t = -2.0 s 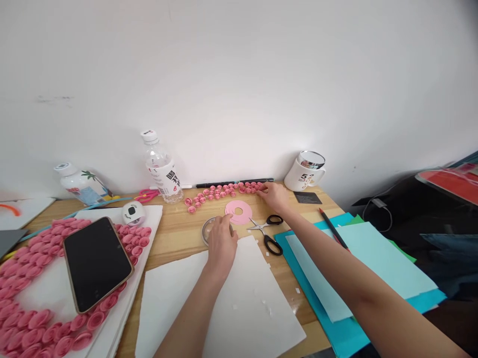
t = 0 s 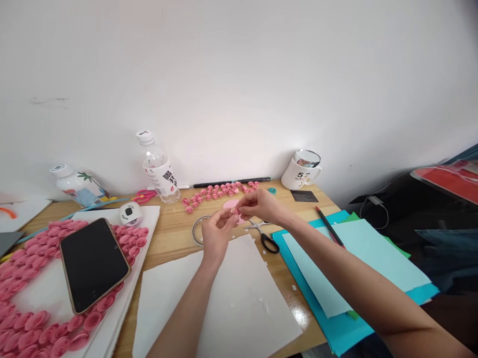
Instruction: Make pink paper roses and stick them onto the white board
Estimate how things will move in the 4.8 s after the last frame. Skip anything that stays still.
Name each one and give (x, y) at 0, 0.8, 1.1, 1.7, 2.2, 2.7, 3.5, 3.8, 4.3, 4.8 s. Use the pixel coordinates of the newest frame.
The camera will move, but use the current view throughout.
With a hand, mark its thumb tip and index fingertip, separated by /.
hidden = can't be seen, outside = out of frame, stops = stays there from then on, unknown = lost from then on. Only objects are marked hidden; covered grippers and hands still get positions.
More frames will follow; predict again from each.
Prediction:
small pink paper rose: (238, 212) (233, 212) (232, 212) (231, 210) (234, 213) (263, 185) hidden hidden (259, 186) (259, 186)
small pink paper rose: hidden hidden hidden hidden hidden hidden (238, 185) (237, 185) (243, 226) (238, 221)
left hand: (239, 214)/(234, 209) (236, 213)/(233, 209) (238, 216)/(233, 211) (235, 213)/(231, 211) (239, 219)/(237, 215) (234, 219)/(234, 216) (232, 221)/(234, 216) (233, 221)/(236, 217) (246, 220)/(244, 224) (239, 217)/(240, 219)
right hand: (239, 212)/(237, 214) (234, 213)/(232, 211) (236, 213)/(231, 212) (234, 212)/(231, 211) (239, 218)/(234, 216) (268, 187)/(263, 186) (235, 185)/(237, 188) (240, 189)/(237, 188) (245, 225)/(241, 227) (244, 222)/(238, 218)

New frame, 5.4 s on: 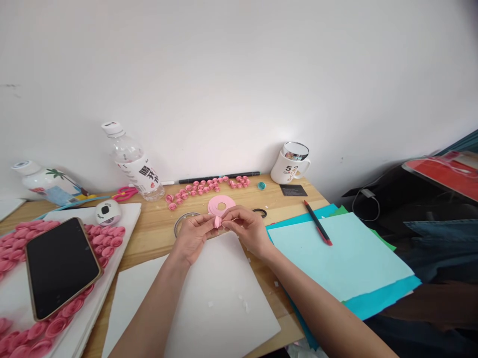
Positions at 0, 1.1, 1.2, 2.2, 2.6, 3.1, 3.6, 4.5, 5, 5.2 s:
right hand: (224, 222)/(225, 225) (226, 227)/(226, 229) (227, 226)/(227, 228) (220, 227)/(222, 231) (222, 245)/(225, 248) (225, 220)/(229, 218) (227, 221)/(222, 222) stops

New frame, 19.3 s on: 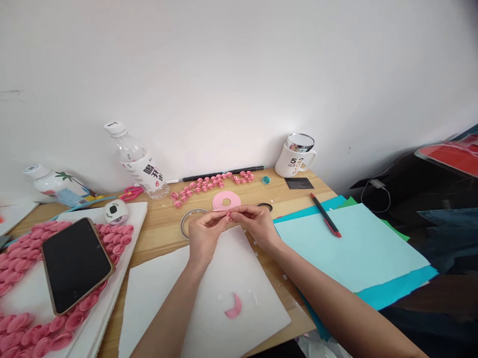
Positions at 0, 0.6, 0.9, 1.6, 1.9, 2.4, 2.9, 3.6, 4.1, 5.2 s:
left hand: (232, 216)/(230, 211) (229, 215)/(213, 204) (231, 216)/(227, 209) (234, 216)/(230, 213) (232, 214)/(229, 212) (229, 212)/(226, 211) (234, 215)/(230, 213) (233, 217)/(224, 208) (235, 219)/(232, 217) (232, 214)/(227, 211)
right hand: (232, 213)/(227, 212) (231, 217)/(226, 216) (231, 217)/(228, 216) (233, 212)/(233, 212) (233, 213)/(232, 211) (235, 210)/(235, 206) (235, 209)/(234, 207) (233, 216)/(230, 217) (234, 215)/(231, 215) (235, 213)/(231, 210)

